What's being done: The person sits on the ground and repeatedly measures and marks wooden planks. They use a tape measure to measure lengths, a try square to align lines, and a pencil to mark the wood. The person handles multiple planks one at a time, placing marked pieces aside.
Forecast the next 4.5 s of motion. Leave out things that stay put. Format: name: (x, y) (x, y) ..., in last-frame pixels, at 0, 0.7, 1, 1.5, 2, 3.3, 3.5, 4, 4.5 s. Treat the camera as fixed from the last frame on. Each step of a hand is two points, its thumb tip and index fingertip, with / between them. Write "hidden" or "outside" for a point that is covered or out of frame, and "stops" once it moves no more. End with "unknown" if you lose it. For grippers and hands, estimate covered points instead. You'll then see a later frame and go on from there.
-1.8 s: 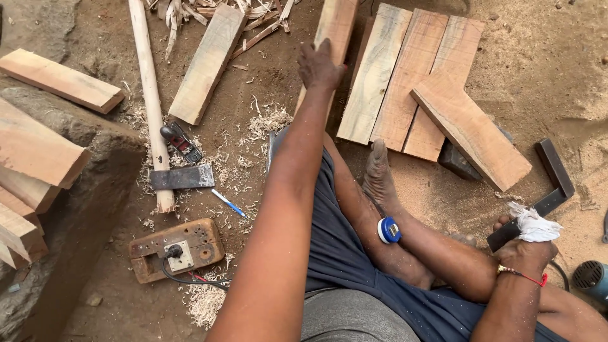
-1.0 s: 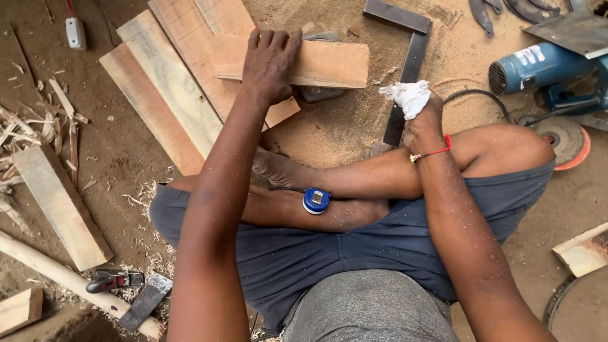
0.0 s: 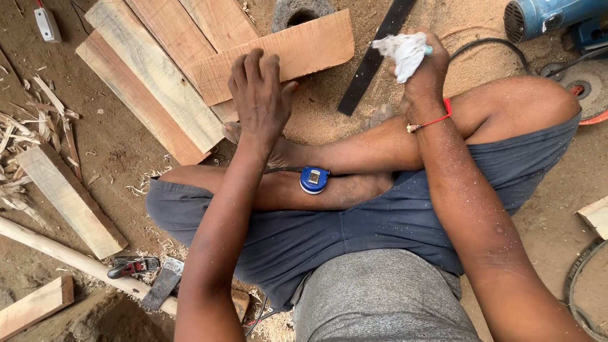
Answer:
blue tape measure: (313, 180) (317, 178) (314, 175) (314, 175) (314, 175) (314, 175) (314, 175) (312, 159) (208, 82)
light blue marking pen: (427, 49) (414, 61) (424, 53) (421, 41) (422, 44) (445, 61) (448, 55) (358, 121) (420, 3)
reddish-brown wooden plank: (275, 57) (275, 56) (276, 53) (209, 80) (154, 103) (129, 93) stops
pale yellowish wooden plank: (72, 201) (72, 201) (72, 201) (72, 201) (72, 201) (258, 45) (264, 51) stops
left hand: (297, 95)/(281, 71) (329, 186)/(307, 161) (288, 69)/(270, 29) unknown
right hand: (415, 37)/(412, 26) (393, 42)/(385, 36) (402, 35)/(393, 28) (396, 24)/(388, 18) (398, 29)/(390, 21) (422, 40)/(418, 29) (424, 34)/(420, 21) (341, 131)/(334, 118) (375, 7)/(369, 10)

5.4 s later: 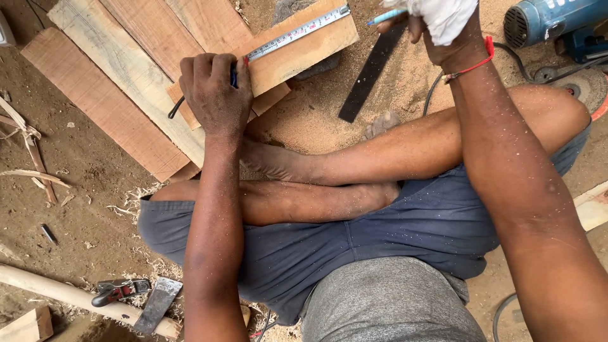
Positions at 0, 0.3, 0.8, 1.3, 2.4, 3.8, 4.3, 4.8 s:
blue tape measure: (233, 75) (233, 76) (235, 76) (235, 76) (309, 177) (326, 196) stops
black metal try square: (378, 59) (378, 59) (378, 59) (378, 59) (378, 59) hidden hidden (338, 62)
light blue marking pen: (410, 17) (399, 18) (402, 25) (395, 32) (595, 18) outside (385, 38) (414, 33)
left hand: (243, 59)/(232, 65) (242, 58)/(233, 61) (243, 56)/(233, 62) (243, 57)/(233, 62) (325, 170)/(318, 166) unknown

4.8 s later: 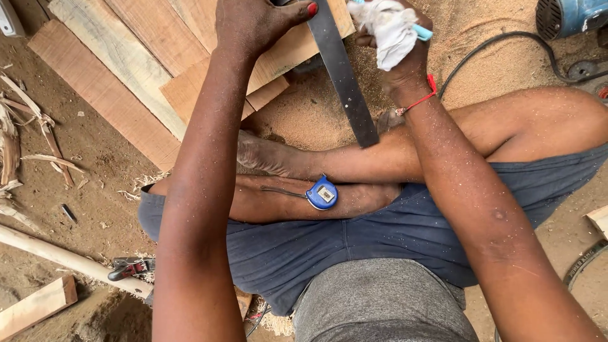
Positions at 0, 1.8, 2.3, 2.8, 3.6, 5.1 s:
black metal try square: (334, 57) hidden (341, 68) (333, 57) (316, 35) (308, 49)
light blue marking pen: (414, 28) (389, 49) (400, 55) (418, 65) (415, 63) hidden
right hand: (375, 14)/(366, 10) (353, 52)/(361, 45) unknown

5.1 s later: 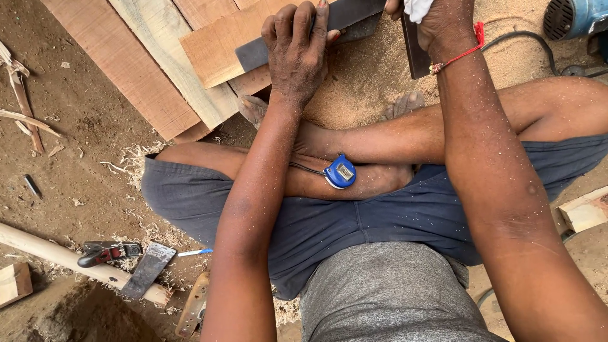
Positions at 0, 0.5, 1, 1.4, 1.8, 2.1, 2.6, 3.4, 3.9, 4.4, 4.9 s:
black metal try square: (351, 11) (255, 54) (362, 5) outside outside outside outside outside outside outside outside
light blue marking pen: hidden (351, 3) outside (456, 11) outside outside outside (430, 9) (458, 25) (434, 66) (470, 38)
left hand: (334, 29)/outside (327, 32)/(321, 0) (337, 32)/outside outside outside outside outside outside outside (393, 8)/outside (395, 3)/outside

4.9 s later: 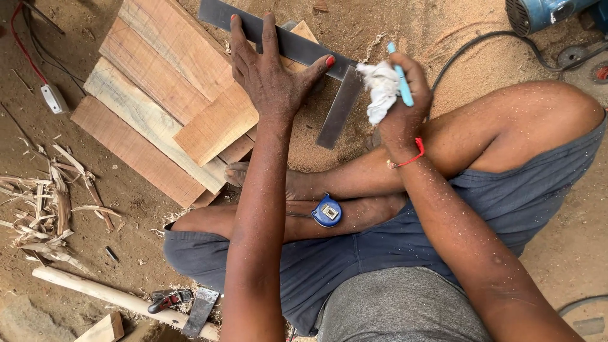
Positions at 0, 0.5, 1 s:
light blue marking pen: (401, 78) (360, 35) (376, 22)
right hand: (381, 69)/(385, 59) (318, 33)/(319, 29) (332, 26)/(336, 21)

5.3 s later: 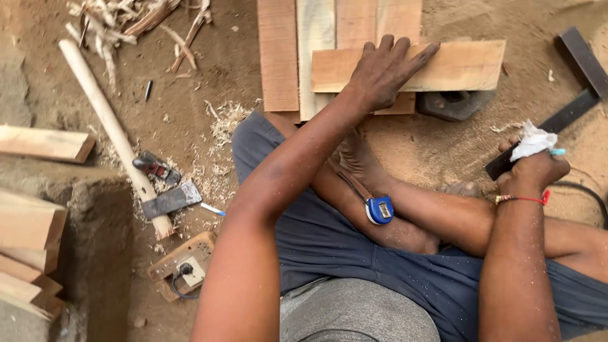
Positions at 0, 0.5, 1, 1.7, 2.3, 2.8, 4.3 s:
pale yellowish wooden plank: (409, 67) (217, 58) (248, 51) stops
pinkish streaked wooden plank: (27, 222) (27, 222) (27, 222) (17, 200) (8, 194) (195, 145) (217, 146)
left hand: (392, 77)/(436, 38) (230, 34)/(198, 17) (212, 74)/(204, 72) (41, 186)/outside (42, 191)/outside (232, 162)/(173, 167) (58, 127)/(73, 137)
right hand: (539, 126)/(532, 127) (585, 141)/(556, 125) (499, 111)/(482, 107) (343, 107)/(332, 126) (338, 115)/(323, 132) (335, 119)/(328, 133) (333, 125)/(336, 115)

